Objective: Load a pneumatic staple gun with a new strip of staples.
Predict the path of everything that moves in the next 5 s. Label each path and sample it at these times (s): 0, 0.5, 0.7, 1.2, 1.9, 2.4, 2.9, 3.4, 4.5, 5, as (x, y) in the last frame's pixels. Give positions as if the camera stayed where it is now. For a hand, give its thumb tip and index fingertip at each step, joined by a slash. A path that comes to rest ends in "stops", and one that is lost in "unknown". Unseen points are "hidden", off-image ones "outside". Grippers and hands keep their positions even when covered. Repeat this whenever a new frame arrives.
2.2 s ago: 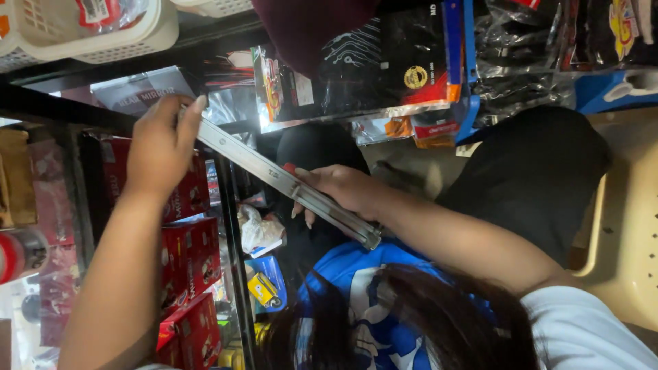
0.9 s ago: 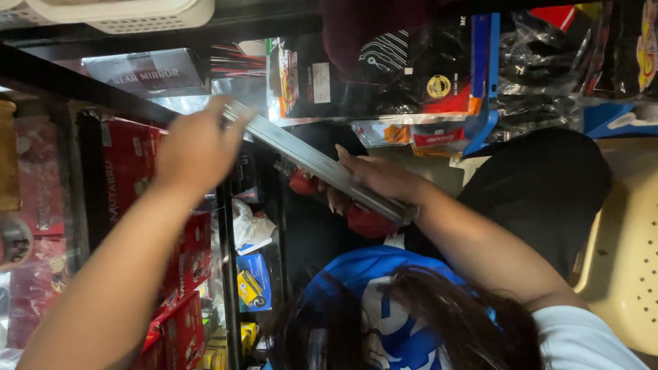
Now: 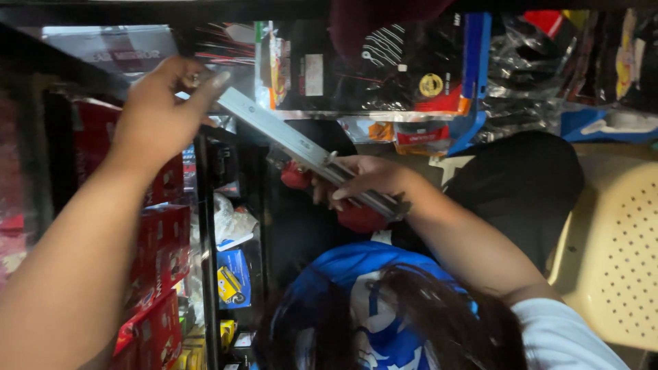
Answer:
red and silver pneumatic staple gun: (321, 164) (324, 168) (322, 165) (299, 191) (294, 184) (299, 183) (301, 183) (293, 190) (290, 189) (303, 184)
left hand: (223, 85)/(199, 76) (231, 87)/(204, 75) (226, 90)/(201, 81) (189, 94)/(193, 77) (201, 100)/(189, 85) (188, 114)/(192, 111) (239, 138)/(229, 132) (277, 203)/(268, 169) (261, 194)/(266, 176) unknown
right hand: (339, 198)/(313, 182) (366, 133)/(309, 181) (359, 140)/(309, 184) (330, 196)/(295, 191) (322, 191)/(299, 193) (318, 194)/(302, 194) (321, 192)/(306, 195) (320, 203)/(301, 198) (328, 196)/(313, 178) outside

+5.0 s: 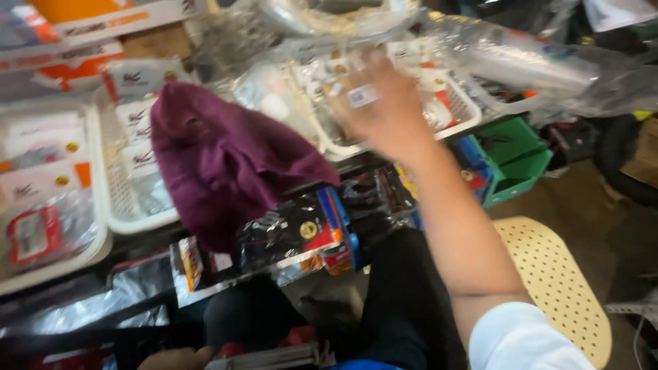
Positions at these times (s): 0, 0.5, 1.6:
red and silver pneumatic staple gun: outside outside (292, 348)
right hand: (350, 122)/(352, 84) (329, 135)/(328, 107) (293, 253)/(288, 222)

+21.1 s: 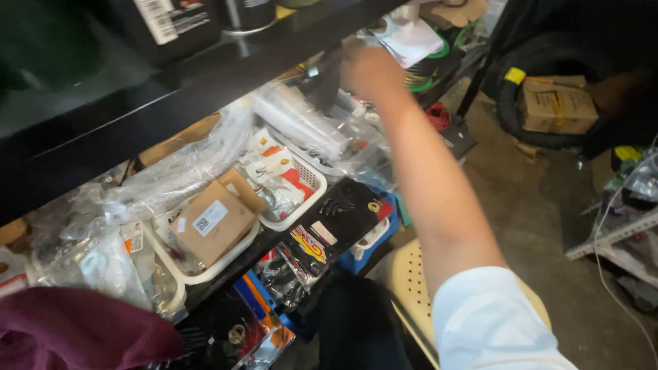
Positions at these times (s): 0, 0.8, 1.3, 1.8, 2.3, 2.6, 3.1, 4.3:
small white and blue staple box: hidden (374, 94) (437, 81) (309, 257) (197, 312) (219, 311) (233, 309) (236, 311)
right hand: (340, 74)/(346, 76) (387, 114)/(399, 96) (466, 112)/(468, 82) (351, 261)/(325, 225) (231, 311)/(218, 290) (249, 316)/(238, 295) (261, 319)/(251, 298) (266, 322)/(257, 299)

